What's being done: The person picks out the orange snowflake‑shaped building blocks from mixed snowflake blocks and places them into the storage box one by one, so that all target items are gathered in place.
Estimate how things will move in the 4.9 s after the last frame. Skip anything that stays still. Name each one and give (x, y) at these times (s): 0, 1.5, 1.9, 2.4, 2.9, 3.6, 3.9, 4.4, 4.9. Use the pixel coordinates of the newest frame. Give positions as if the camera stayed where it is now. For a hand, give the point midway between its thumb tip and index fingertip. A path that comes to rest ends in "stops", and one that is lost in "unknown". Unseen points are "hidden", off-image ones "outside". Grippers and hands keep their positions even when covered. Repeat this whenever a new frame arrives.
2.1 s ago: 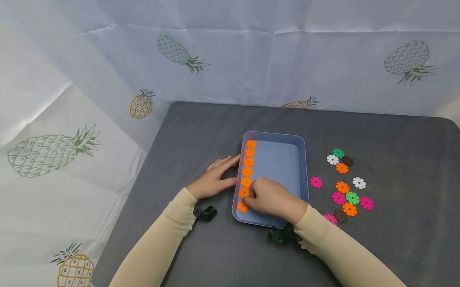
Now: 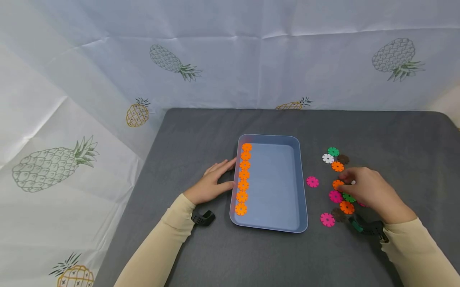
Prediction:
orange snowflake block: (338, 185) (312, 160) (293, 153) (271, 152) (262, 152) (258, 150) stops
right hand: (342, 186) (318, 162) (298, 154) (276, 153) (266, 152) (265, 151) stops

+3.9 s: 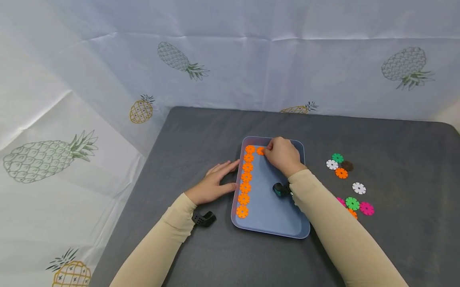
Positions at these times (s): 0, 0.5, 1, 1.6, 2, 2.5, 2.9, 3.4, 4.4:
right hand: (269, 154) (269, 154) (267, 154) (268, 152) (270, 152) (285, 151) (305, 153) (332, 162) (342, 176)

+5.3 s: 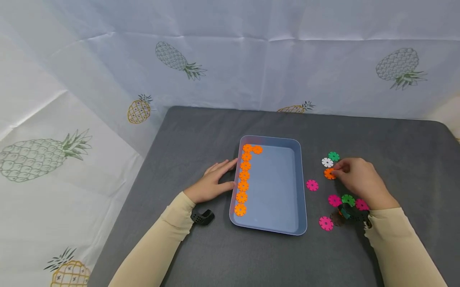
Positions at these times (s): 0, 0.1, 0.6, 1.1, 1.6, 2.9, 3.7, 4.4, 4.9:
orange snowflake block: (330, 174) (327, 172) (314, 160) (295, 146) (274, 147) (257, 159) stops
right hand: (336, 174) (334, 172) (322, 158) (301, 144) (279, 146) (261, 158) stops

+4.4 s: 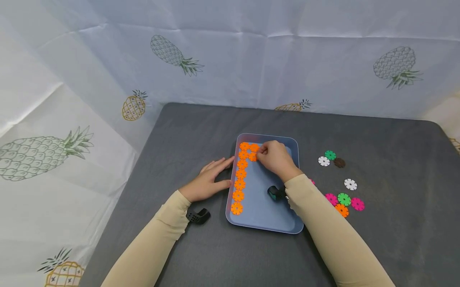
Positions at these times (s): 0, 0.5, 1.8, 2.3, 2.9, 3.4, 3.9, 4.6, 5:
right hand: (259, 156) (259, 157) (267, 157) (292, 165) (317, 179) (329, 198) (343, 213) (347, 212) (344, 208)

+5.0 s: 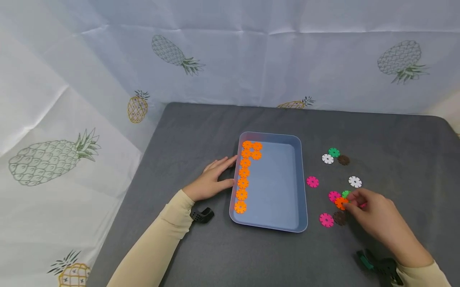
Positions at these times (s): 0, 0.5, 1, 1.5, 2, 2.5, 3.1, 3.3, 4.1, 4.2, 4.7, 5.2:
orange snowflake block: (341, 203) (329, 189) (312, 170) (287, 165) (266, 164) (260, 166) (258, 164) stops
right hand: (349, 206) (335, 192) (319, 172) (294, 166) (272, 165) (264, 166) (263, 167) stops

